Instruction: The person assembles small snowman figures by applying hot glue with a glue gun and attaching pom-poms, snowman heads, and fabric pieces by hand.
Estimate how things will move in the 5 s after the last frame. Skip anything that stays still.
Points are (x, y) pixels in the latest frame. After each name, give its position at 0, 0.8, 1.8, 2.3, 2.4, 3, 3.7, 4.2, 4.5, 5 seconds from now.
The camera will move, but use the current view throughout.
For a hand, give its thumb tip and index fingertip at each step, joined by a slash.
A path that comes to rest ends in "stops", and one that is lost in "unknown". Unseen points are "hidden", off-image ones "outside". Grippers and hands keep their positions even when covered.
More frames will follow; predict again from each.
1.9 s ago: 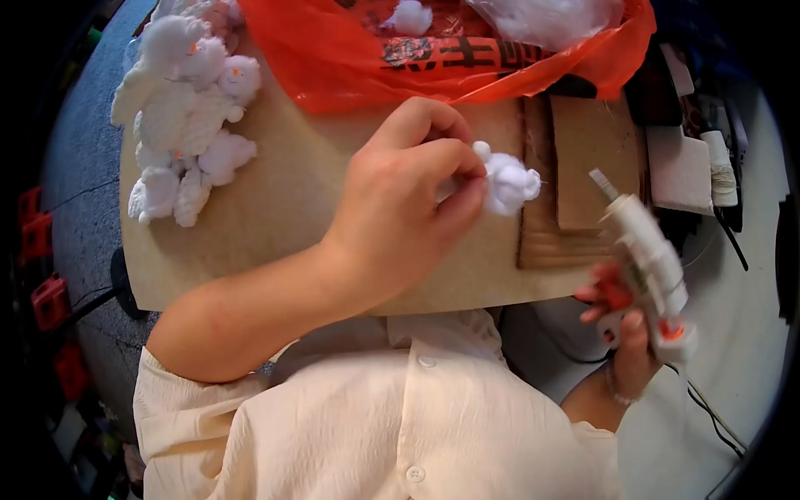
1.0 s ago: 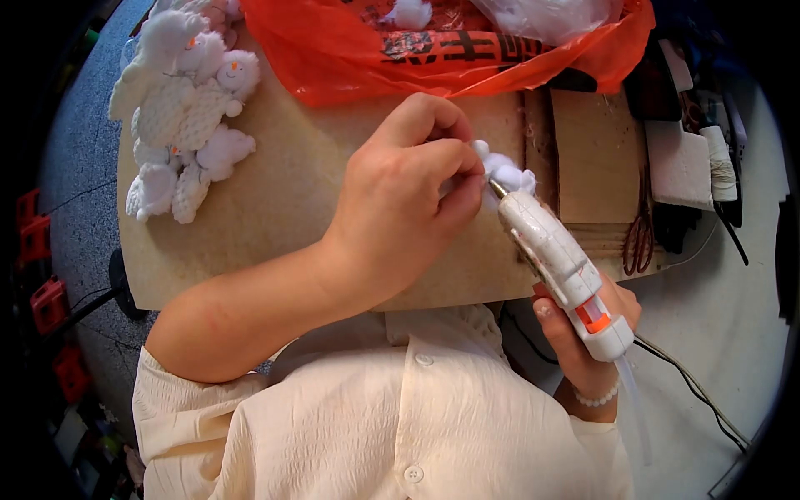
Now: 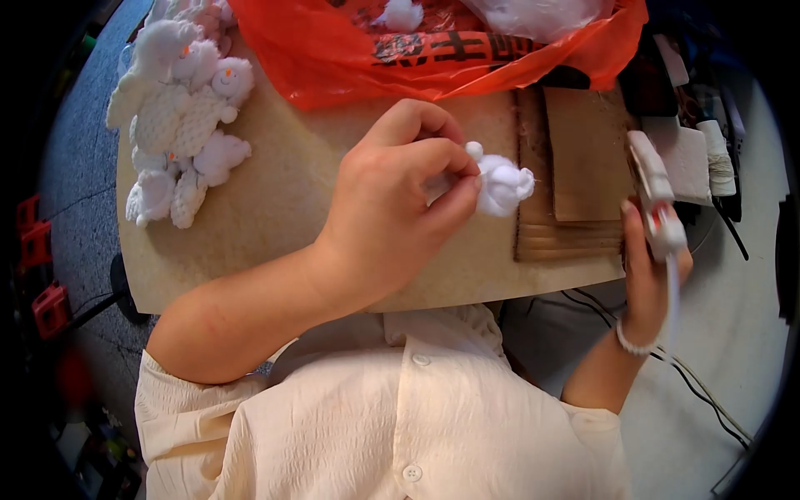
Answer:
white hot glue gun: (654, 197) (615, 171) stops
small white knitted snowman: (489, 182) (506, 193) (498, 186) (504, 190) (503, 190) (516, 203) (496, 196) (504, 184) (505, 201) (504, 207)
left hand: (463, 181)/(464, 170) (477, 203)/(486, 186) (467, 198)/(470, 177) (472, 205)/(475, 189) (470, 203)/(473, 187) (473, 206)/(486, 208) (475, 205)/(488, 169) (493, 213)/(487, 143) (492, 223)/(494, 164) (479, 224)/(490, 176)
right hand: (629, 209)/(637, 198) (491, 216)/(535, 156) (512, 205)/(541, 149) (510, 199)/(537, 153) (508, 201)/(544, 145) (555, 177)/(541, 169) (499, 214)/(521, 180) (521, 202)/(533, 164) (555, 185)/(549, 163) (558, 186)/(547, 179)

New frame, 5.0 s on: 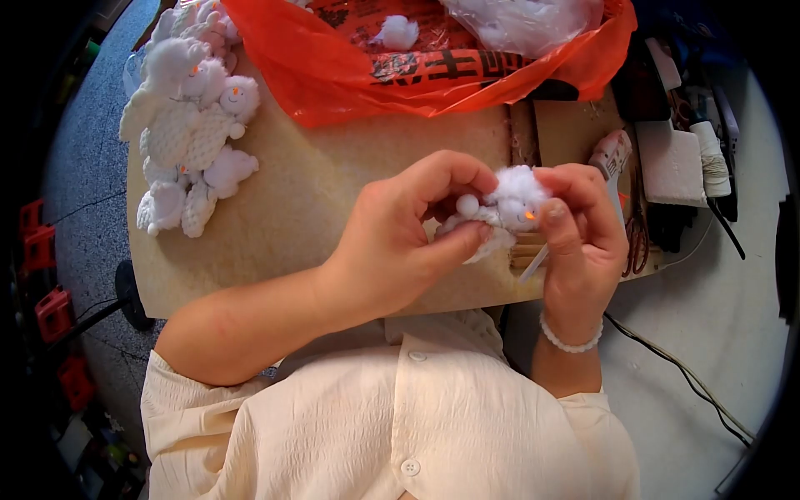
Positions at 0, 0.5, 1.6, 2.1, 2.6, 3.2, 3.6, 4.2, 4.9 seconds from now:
white hot glue gun: (609, 162) (609, 162) (609, 162) (609, 162) (609, 162) (609, 162) (609, 162) (604, 177) (589, 295)
small white knitted snowman: (498, 216) (502, 229) hidden hidden (249, 146) stops
small white knitted snowman: hidden hidden hidden hidden (513, 238) (464, 179) (470, 187) (497, 217) (500, 212)
white fluffy fabric strip: (396, 34) (396, 34) (396, 34) (396, 34) (396, 34) (392, 31) (491, 16) (467, 175) (467, 175)
left hand: (472, 233)/(482, 188) (472, 245)/(496, 213) (306, 84)/(330, 17) outside (484, 275)/(529, 181) (454, 198)/(466, 148) (465, 206)/(463, 165) (452, 231)/(474, 212) (453, 257)/(482, 224)
right hand: (544, 196)/(535, 189) (545, 196)/(545, 198) outside/(461, 459) outside (512, 268)/(533, 234) (423, 27)/(444, 20) (503, 44)/(508, 36) (603, 216)/(625, 183) (557, 342)/(579, 302)

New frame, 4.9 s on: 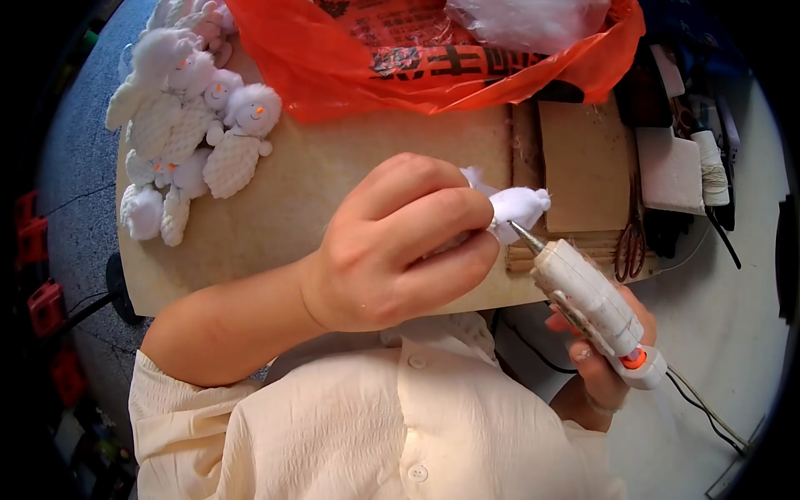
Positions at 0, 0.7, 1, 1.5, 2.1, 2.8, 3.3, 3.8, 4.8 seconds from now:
white hot glue gun: (590, 304) (642, 219) (607, 186) (596, 158) stops
small white knitted snowman: (502, 216) (501, 212) (498, 207) (434, 129) (422, 125) (466, 163) (491, 190) stops
white fluffy fabric strip: (472, 179) (472, 179) (472, 179) (475, 187) (434, 166) (530, 207) (527, 238) (515, 242) (552, 255)
left hand: (452, 262)/(484, 229) (447, 249)/(482, 230) (444, 251)/(478, 227) (412, 146)/(415, 130) (397, 137)/(402, 119) (436, 197)/(445, 176) (439, 252)/(473, 217) (438, 257)/(473, 216) (442, 244)/(469, 210)
right hand: (556, 350)/(578, 309) (606, 234)/(631, 228) (600, 206)/(621, 186) (495, 192)/(505, 180) (447, 178)/(454, 165) (532, 198)/(535, 176) (533, 199)/(529, 181) (518, 205)/(516, 190) (544, 229)/(549, 218)

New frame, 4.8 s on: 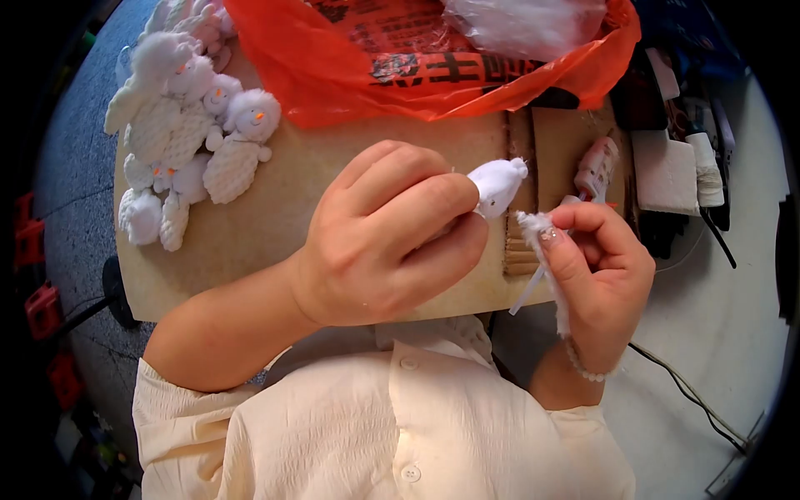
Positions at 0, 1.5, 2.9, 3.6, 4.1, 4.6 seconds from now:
white fluffy fabric strip: (549, 260) (521, 231) (548, 242) (545, 212) (529, 192) (531, 224)
left hand: (441, 249)/(468, 216) (439, 256)/(469, 217) (436, 260)/(467, 218) (439, 257)/(463, 222) (440, 258)/(464, 222) (448, 267)/(464, 218)
right hand: (540, 234)/(546, 223) (503, 212)/(510, 209) (573, 272)/(611, 212) (562, 212)/(558, 163) (533, 200)/(531, 209) (537, 231)/(541, 221)

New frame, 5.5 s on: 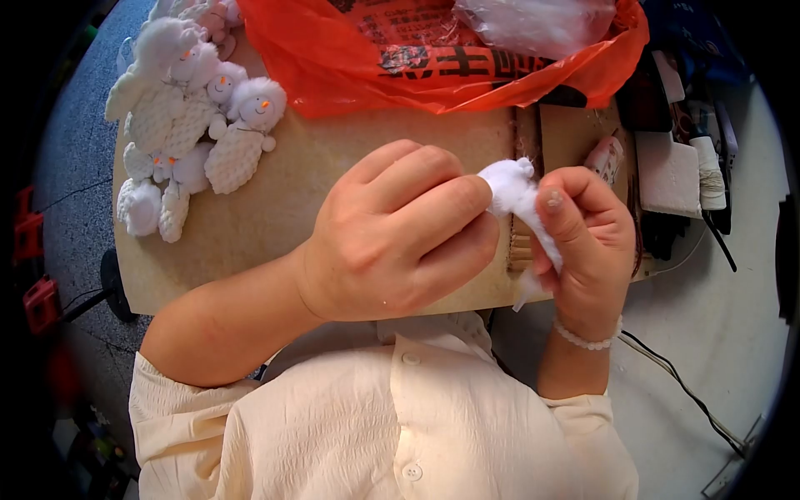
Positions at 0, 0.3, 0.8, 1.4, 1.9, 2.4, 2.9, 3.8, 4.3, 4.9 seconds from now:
white hot glue gun: (604, 162) (604, 162) (604, 162) (604, 162) (604, 162) (604, 162) (604, 162) (641, 260) (588, 267) (597, 270)
small white knitted snowman: (499, 186) (498, 186) (493, 183) (491, 183) (493, 189) (505, 189) (484, 202) (497, 196) (503, 191) (486, 190)
white fluffy fabric strip: (538, 227) (536, 228) (521, 231) (505, 226) (515, 232) (538, 233) (457, 137) (456, 127) stops
left hand: (445, 254)/(475, 217) (446, 253)/(476, 215) (438, 254)/(469, 213) (438, 256)/(467, 222) (454, 252)/(473, 228) (459, 226)/(467, 227) (454, 210)/(459, 194) (453, 203)/(471, 188) (442, 214)/(474, 195) (452, 199)/(465, 177)
right hand: (542, 184)/(534, 196) (541, 182)/(532, 189) (519, 187)/(517, 198) (498, 196)/(508, 209) (505, 185)/(520, 219) (608, 175)/(557, 219) (676, 253)/(658, 181) (626, 315)/(609, 237) (569, 323)/(567, 275) (584, 326)/(578, 264)

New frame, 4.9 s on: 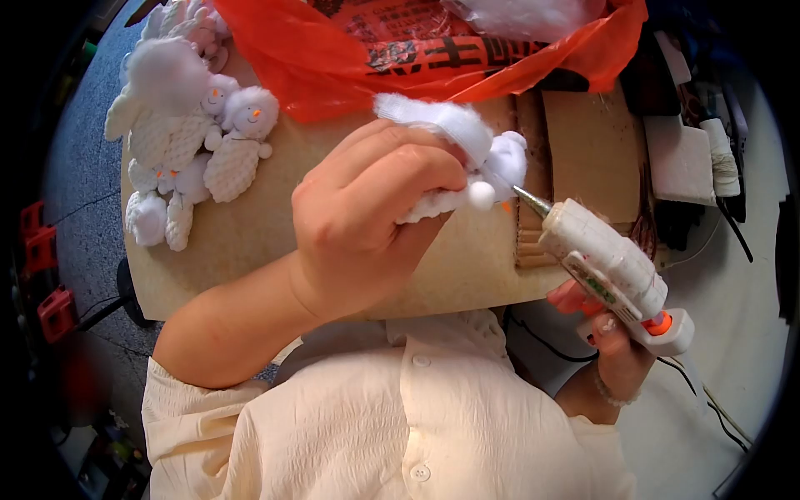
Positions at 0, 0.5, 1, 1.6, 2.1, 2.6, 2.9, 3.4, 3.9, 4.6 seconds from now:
white hot glue gun: (606, 265) (607, 259) (606, 257) (602, 255) (608, 244) (600, 244) (592, 246) (577, 247) (574, 253) (533, 260)
small white knitted snowman: (479, 185) (467, 177) (461, 166) (460, 162) (459, 171) (453, 169) (453, 169) (453, 168) (453, 166) (439, 153)
white fluffy fabric strip: (440, 119) (443, 119) (450, 121) (451, 121) (454, 128) (447, 125) (447, 124) (445, 125) (446, 124) (425, 110)
left hand: (446, 196)/(454, 172) (448, 190)/(439, 167) (458, 182)/(449, 153) (460, 178)/(443, 149) (467, 183)/(449, 144) (458, 177)/(440, 141) (455, 174)/(441, 140) (453, 168)/(444, 143) (447, 166)/(442, 142) (447, 163)/(430, 139)
right hand: (590, 327)/(585, 259) (587, 317)/(583, 255) (590, 313)/(587, 248) (585, 309)/(582, 247) (589, 307)/(587, 243) (579, 305)/(581, 241) (572, 302)/(574, 241) (554, 299)/(557, 245) (553, 302)/(556, 252) (500, 297)/(542, 268)

